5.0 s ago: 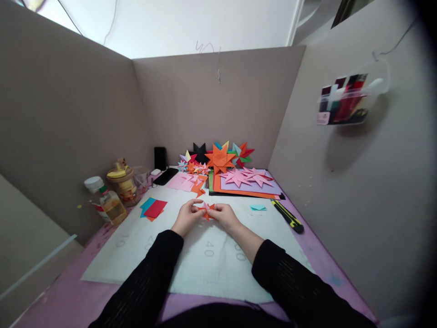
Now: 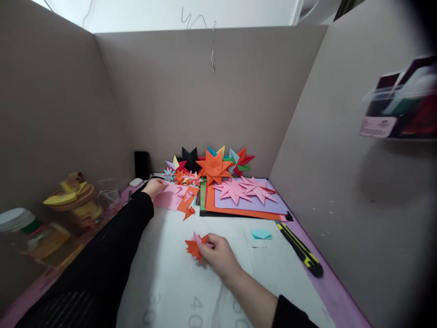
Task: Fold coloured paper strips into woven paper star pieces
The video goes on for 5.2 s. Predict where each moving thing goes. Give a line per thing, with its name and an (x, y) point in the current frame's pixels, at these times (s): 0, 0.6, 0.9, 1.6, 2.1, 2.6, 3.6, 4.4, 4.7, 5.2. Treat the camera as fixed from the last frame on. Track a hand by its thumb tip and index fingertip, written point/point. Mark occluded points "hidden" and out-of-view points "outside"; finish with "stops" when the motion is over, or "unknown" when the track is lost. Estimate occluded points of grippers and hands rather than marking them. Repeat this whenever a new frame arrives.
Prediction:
folded pink paper piece: hidden (185, 249) (190, 253) (193, 255) (192, 255) (192, 256) hidden hidden hidden hidden
right hand: (198, 245)/(203, 251) (202, 247)/(201, 250) (203, 245)/(202, 248) (203, 243)/(205, 249) (199, 247)/(198, 250) (197, 251)/(197, 254) stops

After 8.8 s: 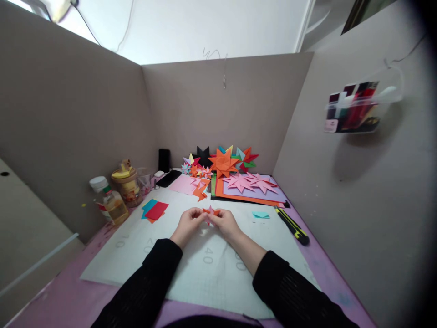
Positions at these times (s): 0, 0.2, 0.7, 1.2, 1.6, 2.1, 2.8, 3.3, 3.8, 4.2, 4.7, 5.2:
folded orange paper piece: (202, 197) (202, 197) (202, 197) (202, 197) (202, 197) (202, 197) (202, 197) (203, 181) (202, 211) (205, 216) stops
left hand: (206, 214)/(205, 218) (203, 212)/(202, 217) (206, 213)/(204, 221) (206, 214)/(205, 222) (207, 215)/(205, 221) (198, 204)/(198, 202) (206, 189)/(201, 188) (206, 190)/(203, 192) (201, 204)/(199, 207) (204, 209)/(204, 211) stops
right hand: (207, 215)/(209, 219) (206, 218)/(210, 223) (210, 212)/(212, 217) (208, 217)/(213, 222) (208, 215)/(212, 220) (214, 211)/(216, 216) stops

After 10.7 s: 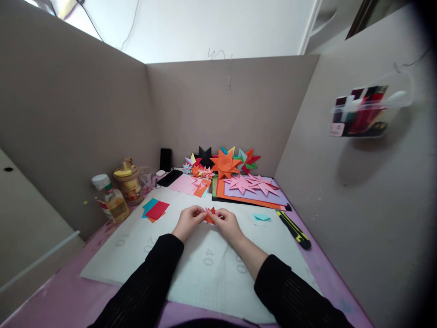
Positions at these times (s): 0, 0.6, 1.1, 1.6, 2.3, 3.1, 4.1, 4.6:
folded pink paper piece: hidden hidden hidden hidden (193, 179) (188, 166) (203, 214) (203, 215)
left hand: (207, 214)/(206, 215) (210, 214)/(208, 209) (211, 216)/(208, 211) (209, 216)/(207, 210) (192, 179)/(191, 180) (192, 168)/(189, 170) (204, 215)/(202, 213) (200, 213)/(200, 212)

